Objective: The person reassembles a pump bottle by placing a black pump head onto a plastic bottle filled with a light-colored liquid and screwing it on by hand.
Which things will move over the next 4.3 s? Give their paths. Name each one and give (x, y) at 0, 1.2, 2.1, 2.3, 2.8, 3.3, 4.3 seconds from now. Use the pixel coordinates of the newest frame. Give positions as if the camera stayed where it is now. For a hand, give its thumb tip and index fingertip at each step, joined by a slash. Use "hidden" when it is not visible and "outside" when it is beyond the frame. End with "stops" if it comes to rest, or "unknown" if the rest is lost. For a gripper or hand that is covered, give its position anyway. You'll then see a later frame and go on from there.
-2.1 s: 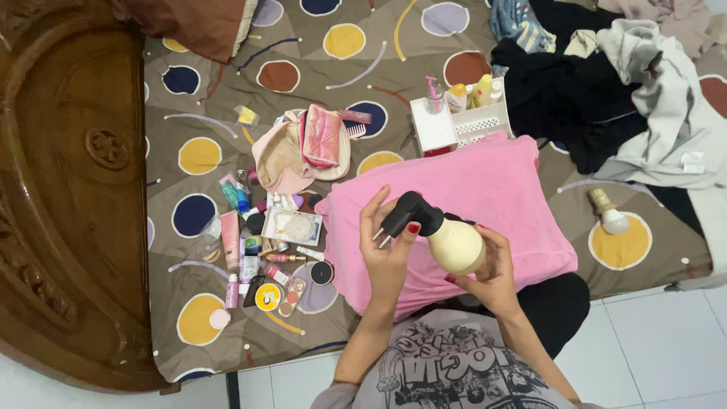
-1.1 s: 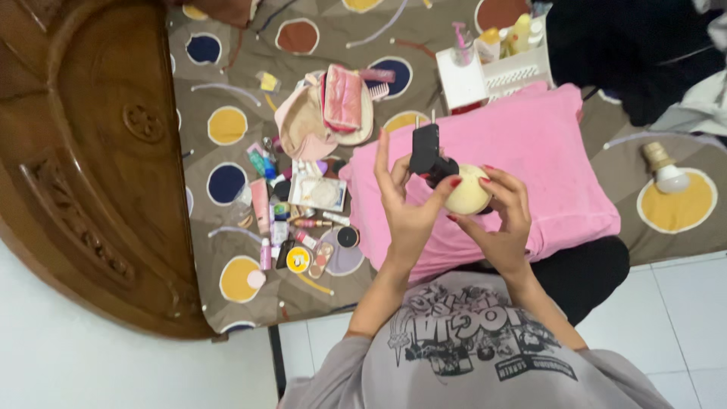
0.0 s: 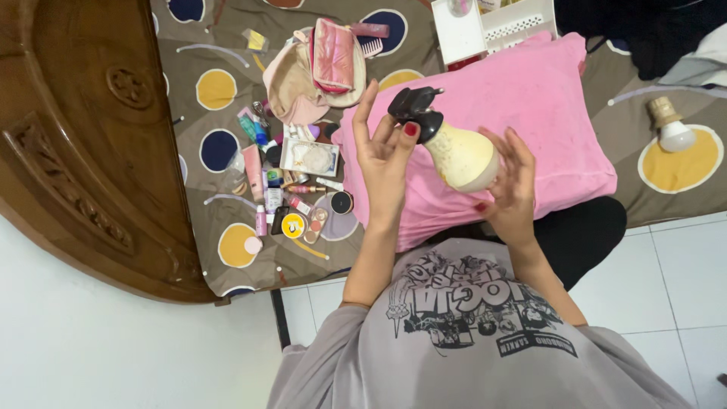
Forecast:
cream light bulb with black plug-in socket: (450, 145) (459, 165) (452, 164) (468, 175) (460, 171) (480, 164) (470, 169)
left hand: (414, 128)/(372, 88) (391, 137)/(399, 110) (434, 148)/(371, 102) (447, 156)/(399, 104) (436, 147)/(396, 104) (447, 160)/(416, 113) (456, 163)/(405, 112)
right hand: (468, 195)/(507, 137) (486, 200)/(484, 156) (489, 206)/(515, 147) (514, 198)/(485, 165) (474, 215)/(500, 156) (496, 209)/(502, 159) (474, 210)/(499, 162)

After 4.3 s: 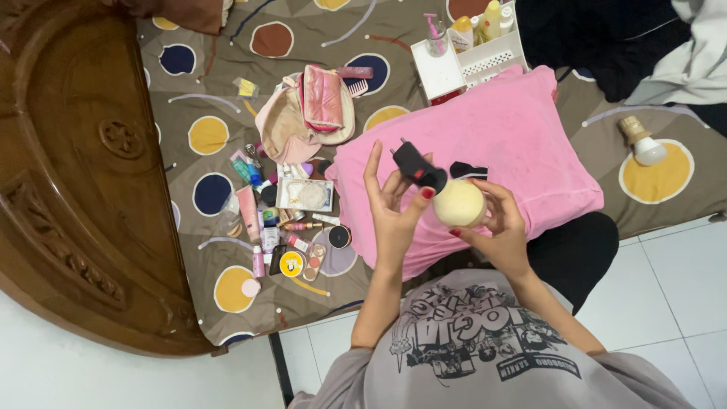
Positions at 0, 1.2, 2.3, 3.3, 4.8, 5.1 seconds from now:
cream light bulb with black plug-in socket: (448, 194) (446, 196) (424, 177) (426, 178) (451, 181) (438, 189)
left hand: (432, 190)/(380, 145) (421, 183)/(376, 140) (399, 168)/(358, 140) (402, 168)/(361, 138) (425, 177)/(358, 139) (408, 174)/(347, 141)
right hand: (456, 232)/(475, 184) (471, 229)/(475, 175) outside outside (454, 208)/(490, 198) (457, 217)/(487, 172)

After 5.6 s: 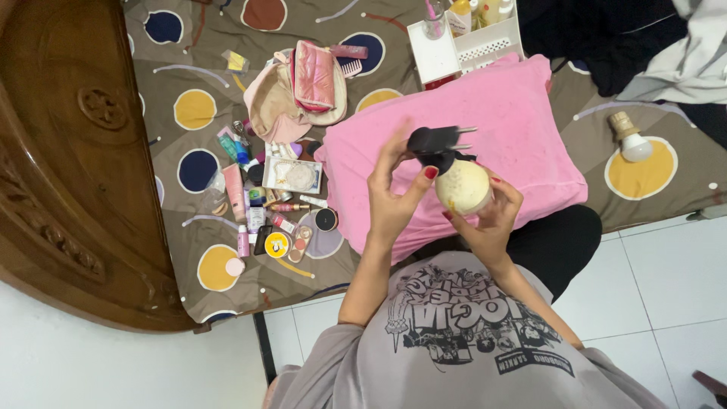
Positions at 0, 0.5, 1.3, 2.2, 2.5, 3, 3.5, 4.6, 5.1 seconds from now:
left hand: (434, 169)/(409, 128) (421, 161)/(375, 115) (436, 164)/(391, 119) (406, 172)/(387, 125) (392, 168)/(374, 132) (401, 187)/(375, 141) (357, 192)/(382, 161) (405, 193)/(403, 156) (389, 180)/(376, 159)
right hand: (446, 214)/(493, 180) (477, 210)/(454, 174) (477, 215)/(499, 166) (468, 190)/(497, 175) (467, 200)/(519, 172) (502, 181)/(485, 148) (475, 218)/(470, 209) (484, 222)/(509, 186) (471, 227)/(500, 155)

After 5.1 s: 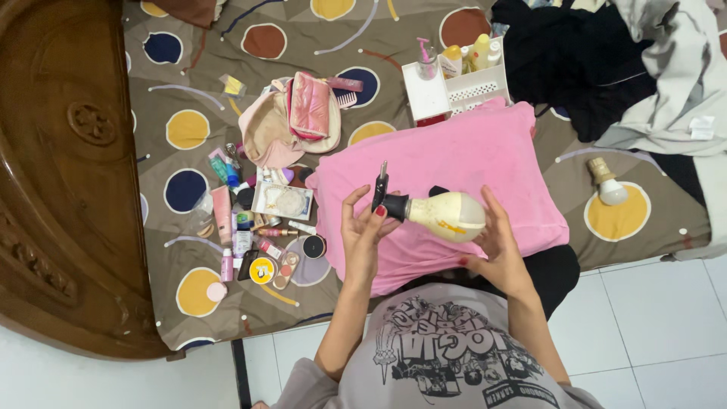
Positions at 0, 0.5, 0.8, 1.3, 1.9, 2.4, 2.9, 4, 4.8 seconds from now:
cream light bulb with black plug-in socket: (435, 214) (454, 219) (453, 218) (455, 222) (440, 232) (448, 215) (440, 218) (433, 218) (429, 227)
left hand: (380, 209)/(368, 188) (415, 235)/(395, 186) (397, 213)/(396, 184) (408, 227)/(399, 193) (388, 209)/(388, 195) (397, 220)/(371, 181) (395, 210)/(384, 185) (398, 203)/(381, 172) (387, 209)/(372, 181)
right hand: (459, 257)/(486, 189) (473, 240)/(484, 205) (463, 253)/(507, 201) (492, 235)/(490, 193) (474, 263)/(472, 246) (473, 237)/(490, 189) (457, 257)/(487, 207) (437, 244)/(436, 254) (481, 256)/(462, 204)

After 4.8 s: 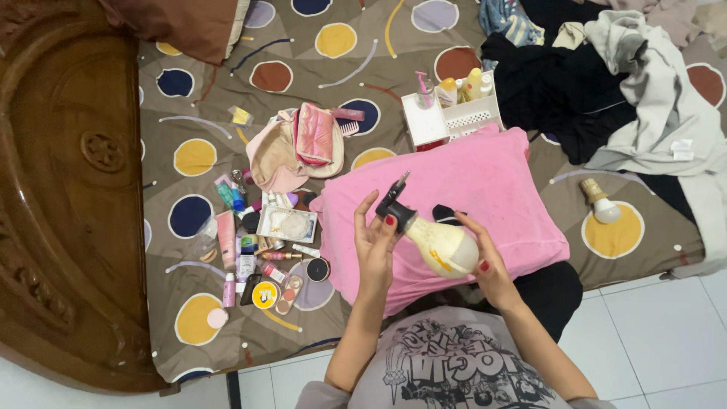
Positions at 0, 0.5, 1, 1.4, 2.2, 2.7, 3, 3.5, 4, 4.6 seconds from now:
cream light bulb with black plug-in socket: (431, 237) (435, 238) (428, 243) (449, 245) (418, 234) (430, 242) (424, 240) (439, 236) (432, 232) (430, 236)
left hand: (390, 220)/(375, 194) (410, 226)/(388, 196) (398, 226)/(383, 199) (407, 231)/(388, 193) (383, 220)/(375, 193) (401, 224)/(386, 196) (385, 222)/(376, 201) (380, 227)/(383, 203) (377, 223)/(380, 208) (389, 223)/(385, 199)
right hand: (482, 262)/(460, 216) (442, 275)/(455, 244) (443, 289)/(447, 242) (448, 292)/(482, 246) (440, 269)/(448, 218) (457, 276)/(452, 252) (441, 279)/(460, 220) (450, 275)/(463, 227) (455, 260)/(460, 210) (450, 273)/(460, 235)

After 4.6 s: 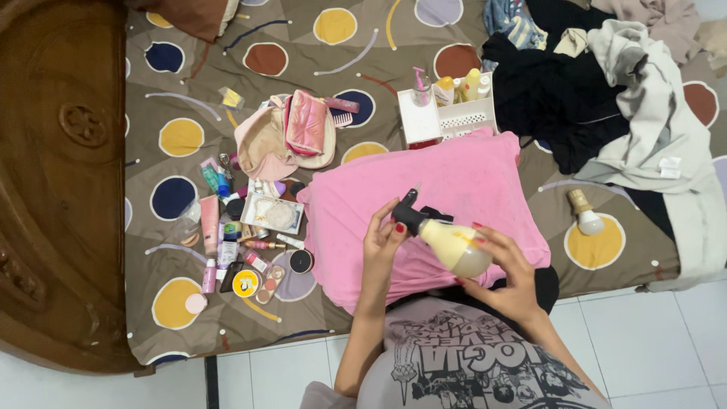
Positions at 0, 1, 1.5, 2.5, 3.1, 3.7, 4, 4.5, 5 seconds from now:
cream light bulb with black plug-in socket: (444, 241) (462, 219) (445, 210) (423, 201) (403, 197) (413, 203) (435, 203) (436, 200) (417, 234)
small black sock with white stripes: (438, 216) (438, 216) (438, 216) (438, 216) (455, 216) (490, 223) (517, 238) (489, 239) (477, 242)
left hand: (403, 225)/(397, 200) (414, 227)/(390, 180) (404, 219)/(387, 200) (405, 236)/(407, 221) (392, 238)/(390, 218) (410, 243)/(389, 219) (416, 246)/(394, 221) (425, 247)/(403, 219) (419, 252)/(399, 231)
right hand: (462, 279)/(478, 241) (486, 260)/(497, 201) (484, 233)/(483, 181) (470, 185)/(463, 160) (450, 228)/(440, 216) (448, 222)/(459, 198) (482, 205)/(486, 179) (451, 227)/(464, 203) (431, 215)/(440, 202)

